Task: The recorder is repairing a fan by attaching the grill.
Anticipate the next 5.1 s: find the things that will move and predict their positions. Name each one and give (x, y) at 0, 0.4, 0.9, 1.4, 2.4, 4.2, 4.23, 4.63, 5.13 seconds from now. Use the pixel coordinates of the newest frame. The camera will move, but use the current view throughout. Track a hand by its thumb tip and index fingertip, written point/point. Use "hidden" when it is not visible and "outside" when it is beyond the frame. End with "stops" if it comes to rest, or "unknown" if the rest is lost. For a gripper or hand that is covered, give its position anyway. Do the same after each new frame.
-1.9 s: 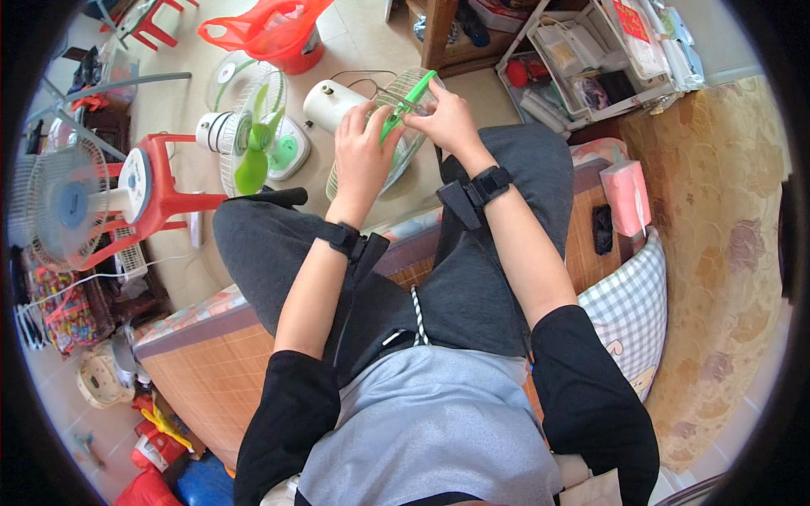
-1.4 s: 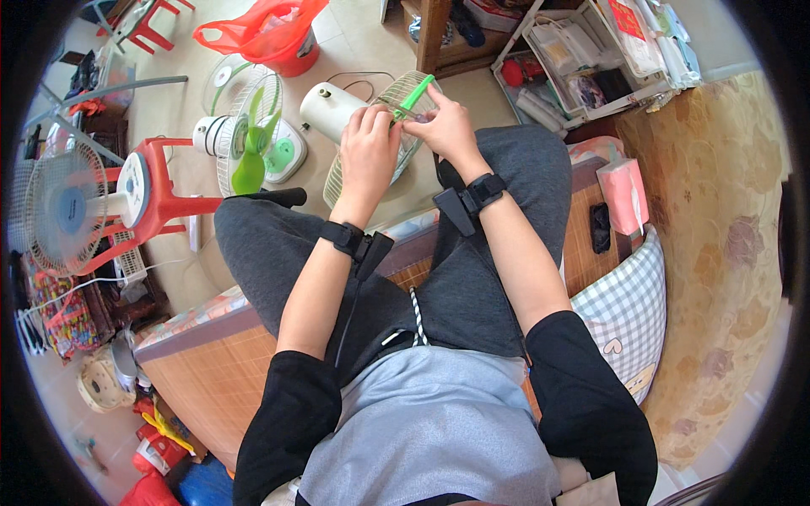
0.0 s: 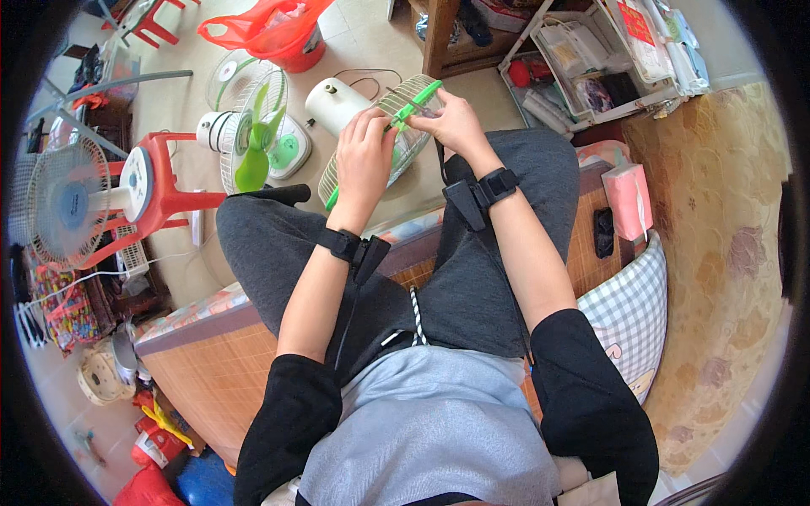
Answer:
table fan with green-rimmed grill and pinkish base: (377, 128) (371, 125) (351, 114) (346, 126) (348, 156) stops
small screwdriver: (424, 110) (415, 96) (383, 76) (404, 119) (408, 150) (405, 141) (405, 141) (401, 148) (396, 158)
left hand: (393, 134)/(386, 125) (371, 135)/(349, 104) (326, 146)/(301, 99) (319, 172)/(305, 116) (357, 198)/(341, 147) (359, 170)/(352, 159) stops
right hand: (410, 122)/(426, 106) (404, 106)/(421, 99) (373, 96)/(386, 92) (421, 131)/(412, 125) (425, 156)/(419, 146) (422, 144)/(415, 135) (422, 144)/(415, 135) (417, 150)/(411, 143) (412, 160)/(414, 166)

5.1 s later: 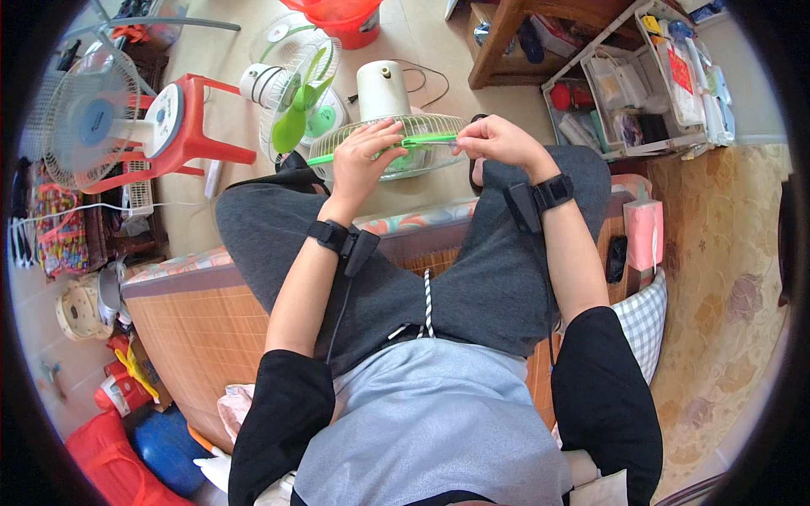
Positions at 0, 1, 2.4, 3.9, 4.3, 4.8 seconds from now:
table fan with green-rimmed grill and pinkish base: (392, 132) (391, 133) (390, 133) (390, 138) (391, 128) (395, 102)
small screwdriver: (443, 144) (437, 145) (429, 148) (459, 146) (478, 121) (498, 76)
left hand: (402, 150)/(398, 137) (386, 178)/(383, 116) (392, 179)/(387, 111) (353, 141)/(333, 123) (321, 133)/(316, 148) (310, 117)/(328, 108)
right hand: (459, 149)/(458, 156) (453, 147)/(456, 162) (440, 152)/(443, 159) (444, 156)/(434, 168) (457, 132)/(442, 136) (470, 86)/(461, 66)

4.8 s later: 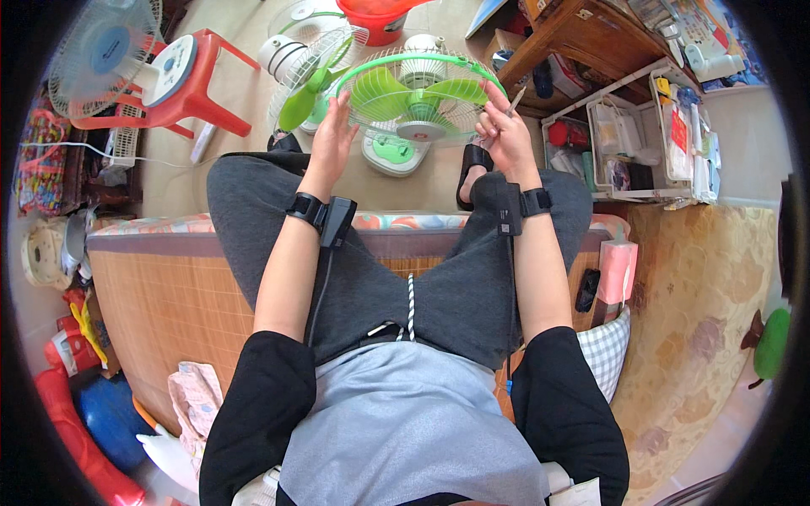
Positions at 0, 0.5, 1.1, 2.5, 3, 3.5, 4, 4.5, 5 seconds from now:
table fan with green-rimmed grill and pinkish base: (414, 104) (415, 104) (419, 98) (387, 118) (388, 116) (422, 127) (413, 132) (420, 141) (423, 142)
small screwdriver: (515, 102) (511, 106) (516, 106) (489, 133) (475, 139) (540, 122) (540, 126) (491, 78) (430, 70)
right hand: (488, 106)/(483, 85) (485, 113)/(482, 89) (491, 112)/(492, 85) (475, 136)/(474, 146) (455, 141)/(453, 150) (522, 114)/(517, 111) (516, 120)/(515, 122) (473, 96)/(478, 95) (426, 84)/(431, 83)

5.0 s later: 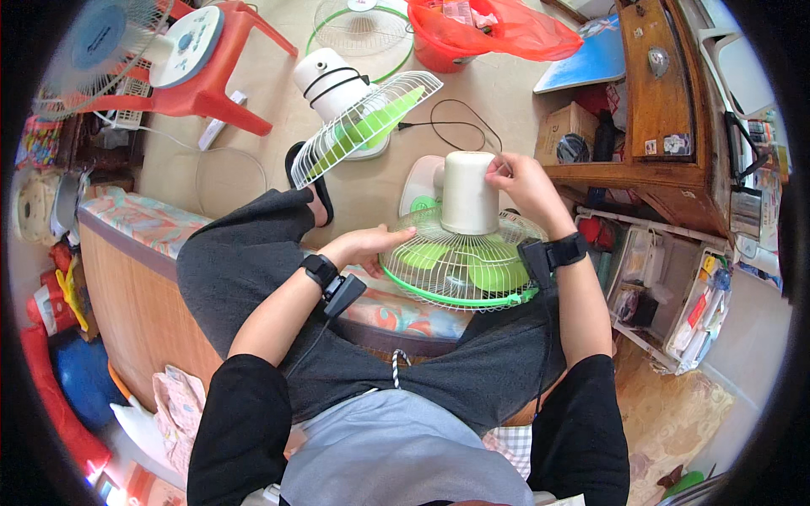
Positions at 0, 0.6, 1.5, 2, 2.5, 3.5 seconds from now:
table fan with green-rimmed grill and pinkish base: (463, 237) (487, 217) (476, 221) (474, 232) (477, 242) (488, 243)
small screwdriver: (500, 162) (577, 175) (574, 205) (578, 230) (577, 241) (583, 239)
left hand: (416, 230)/(386, 236) (403, 173)/(408, 185) (443, 219)/(446, 215) (447, 223)/(449, 219) (450, 219)/(451, 212) (405, 160)/(401, 143)
right hand: (491, 180)/(495, 176) (554, 184)/(557, 187) (556, 214)/(562, 214) (560, 244)/(565, 245) (561, 258)/(567, 256) (569, 249)/(578, 247)

